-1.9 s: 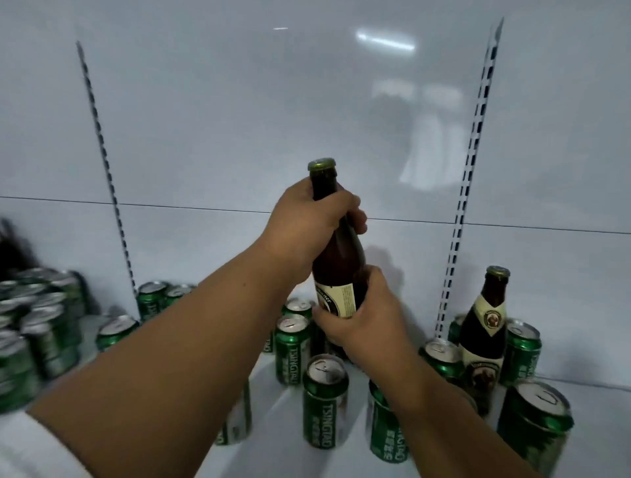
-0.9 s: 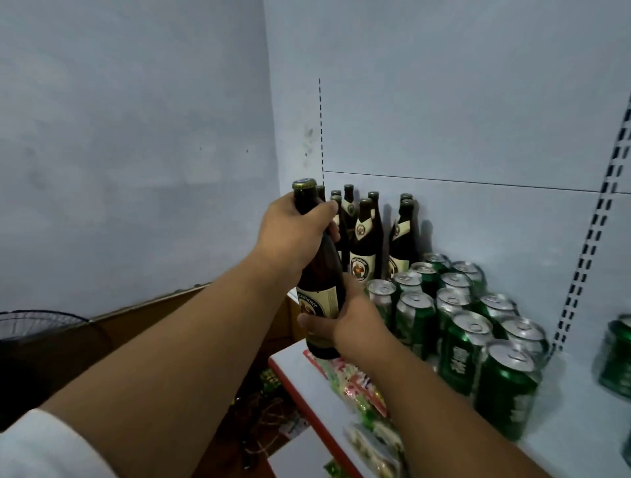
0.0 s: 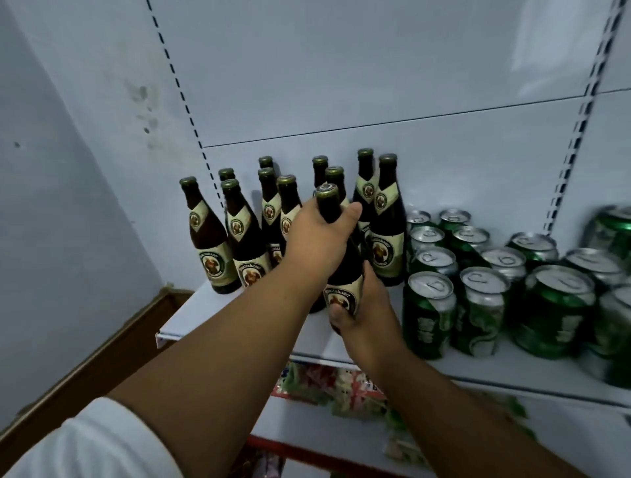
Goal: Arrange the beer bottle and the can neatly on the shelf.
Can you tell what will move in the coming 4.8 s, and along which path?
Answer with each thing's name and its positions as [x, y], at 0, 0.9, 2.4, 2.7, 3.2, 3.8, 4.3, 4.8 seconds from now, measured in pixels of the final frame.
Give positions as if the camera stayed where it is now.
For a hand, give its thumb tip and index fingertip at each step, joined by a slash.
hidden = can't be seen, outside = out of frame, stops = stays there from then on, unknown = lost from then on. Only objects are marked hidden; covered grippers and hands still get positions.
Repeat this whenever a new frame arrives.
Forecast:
brown beer bottle with cream label: [342, 268] [356, 268] hidden hidden hidden hidden [355, 279] [355, 279]
brown beer bottle with cream label: outside outside outside outside outside outside outside [339, 322]
left hand: [355, 201]/[348, 218] [342, 235]/[351, 221] outside outside outside outside outside [395, 338]/[343, 323]
right hand: [331, 303]/[353, 255] [392, 240]/[410, 192] unknown

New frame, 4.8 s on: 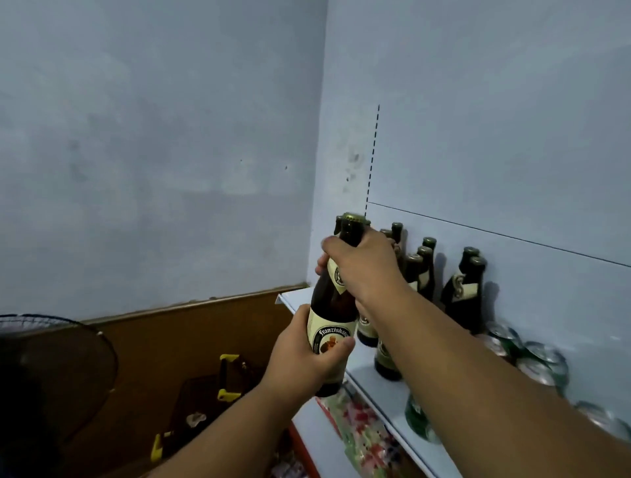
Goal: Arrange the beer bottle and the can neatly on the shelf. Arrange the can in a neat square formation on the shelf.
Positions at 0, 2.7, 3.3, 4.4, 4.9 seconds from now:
brown beer bottle with cream label: [333, 310] [367, 239] hidden [359, 236] [359, 236]
brown beer bottle with cream label: [333, 258] [333, 258] [333, 258] [336, 269] [339, 269]
brown beer bottle with cream label: [348, 251] [348, 251] [356, 260] [375, 262] [375, 262]
left hand: [355, 339]/[335, 312] [355, 250]/[356, 255] [343, 259]/[356, 267] [329, 271]/[336, 259] [331, 228]/[339, 229]
right hand: [327, 242]/[324, 248] [369, 216]/[380, 213] [356, 226]/[364, 226] [337, 219]/[337, 220] [358, 210]/[357, 212]

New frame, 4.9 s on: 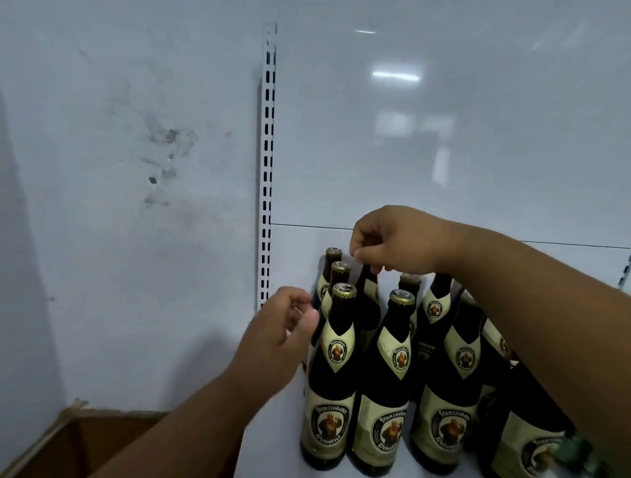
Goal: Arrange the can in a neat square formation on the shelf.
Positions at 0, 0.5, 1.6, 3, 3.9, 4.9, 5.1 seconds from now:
brown beer bottle with cream label: [414, 320] [414, 320] [377, 321] hidden [354, 312] stops
brown beer bottle with cream label: [367, 306] [365, 306] [362, 302] hidden [389, 301] hidden hidden
left hand: [317, 312]/[317, 304] [382, 244]/[379, 238] [373, 259]/[379, 253] [407, 314]/[418, 301] [349, 313]/[359, 294] [426, 288]/[432, 273] [445, 276]/[452, 268]
right hand: [358, 255]/[356, 258] [384, 261]/[390, 265] [378, 289]/[379, 276] [382, 399]/[404, 400] [357, 446]/[352, 406] [453, 351]/[454, 324] [487, 316]/[487, 302]

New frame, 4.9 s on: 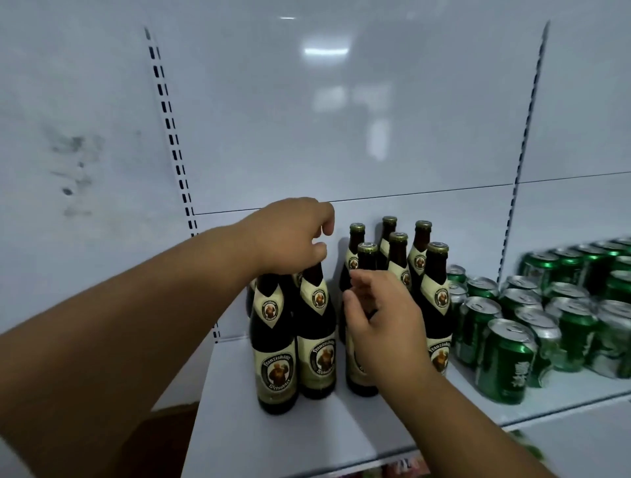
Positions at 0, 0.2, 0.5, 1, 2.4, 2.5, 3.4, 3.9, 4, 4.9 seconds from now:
brown beer bottle with cream label: [361, 320] [361, 320] [361, 320] [361, 320] [342, 286] stops
brown beer bottle with cream label: [352, 268] [352, 268] [352, 268] [348, 263] [328, 258] [327, 258] [324, 246] stops
brown beer bottle with cream label: [398, 276] [398, 276] [398, 276] [398, 276] [398, 276] [398, 276] [398, 276] [388, 299] [383, 302] [356, 316]
left hand: [323, 244]/[329, 231] [343, 232]/[349, 224] [362, 220]/[365, 209] [353, 232]/[354, 227] [332, 236]/[337, 234] [331, 235]/[336, 235] [390, 236]/[403, 230] [400, 250]/[406, 247] [393, 252]/[399, 248] [358, 260]/[365, 259]
right hand: [347, 291]/[347, 269] [370, 257]/[369, 245] [360, 244]/[363, 239] [354, 256]/[359, 230] [342, 303]/[357, 276] [341, 307]/[357, 279] [362, 307]/[378, 280] [369, 324]/[411, 291] [370, 331]/[401, 297] [348, 346]/[368, 327]

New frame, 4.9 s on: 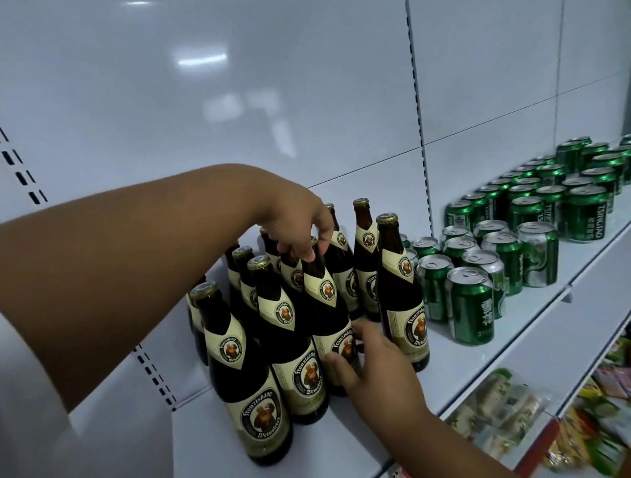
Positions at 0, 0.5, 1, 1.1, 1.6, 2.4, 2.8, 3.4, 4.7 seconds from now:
brown beer bottle with cream label: [401, 298] [400, 295] [374, 302] stops
brown beer bottle with cream label: [369, 261] [369, 261] [369, 261] [369, 261] [370, 261] [350, 264] [346, 255] [346, 255] [327, 278]
brown beer bottle with cream label: [341, 264] [341, 264] [341, 264] [341, 264] [341, 264] [341, 264] [334, 255] [308, 260] [315, 247]
left hand: [313, 257]/[319, 254] [400, 233]/[401, 222] [374, 235]/[367, 231] [385, 210]/[370, 211] [367, 209]/[366, 206] [344, 221]/[340, 220] [336, 205]/[326, 209] [312, 213]/[303, 217] [333, 225]/[319, 226]
right hand: [330, 352]/[343, 324] [392, 312]/[414, 287] [396, 288]/[389, 290] [401, 271]/[392, 271] [390, 259]/[378, 244] [371, 265]/[358, 263] [385, 243]/[351, 261] [364, 249]/[339, 273] [367, 274]/[352, 288]

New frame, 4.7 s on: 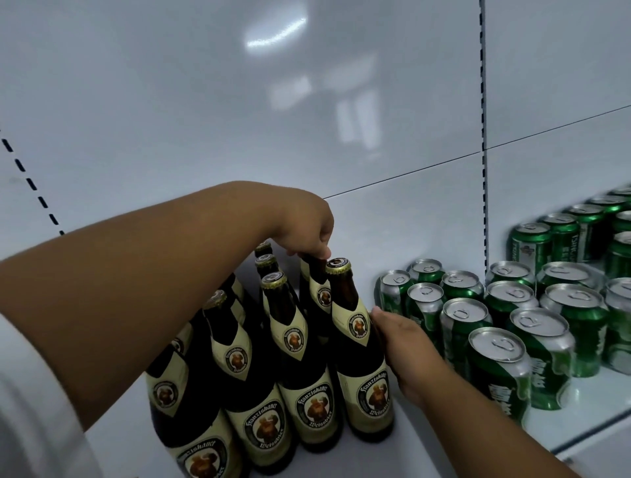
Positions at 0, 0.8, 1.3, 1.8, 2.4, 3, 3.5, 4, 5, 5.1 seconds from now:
brown beer bottle with cream label: [359, 355] [342, 359] [354, 358] [352, 357] [347, 349] [354, 347] [352, 346] [350, 345] [348, 350] [348, 350]
brown beer bottle with cream label: [187, 419] [187, 419] [187, 419] [188, 416] [189, 399] [199, 401] [197, 401] [196, 401] [177, 414] [177, 416]
brown beer bottle with cream label: [320, 310] [320, 303] [320, 303] [320, 303] [320, 303] [328, 299] [326, 299] stops
left hand: [329, 253]/[315, 251] [355, 276]/[357, 248] [343, 366]/[331, 332] [212, 436]/[143, 424] [215, 431]/[180, 396] [146, 361]/[187, 347] unknown
right hand: [371, 312]/[351, 326] [340, 379]/[360, 342] [353, 379]/[361, 336] [339, 392]/[345, 338] [338, 386]/[340, 336] [368, 279]/[322, 296] unknown

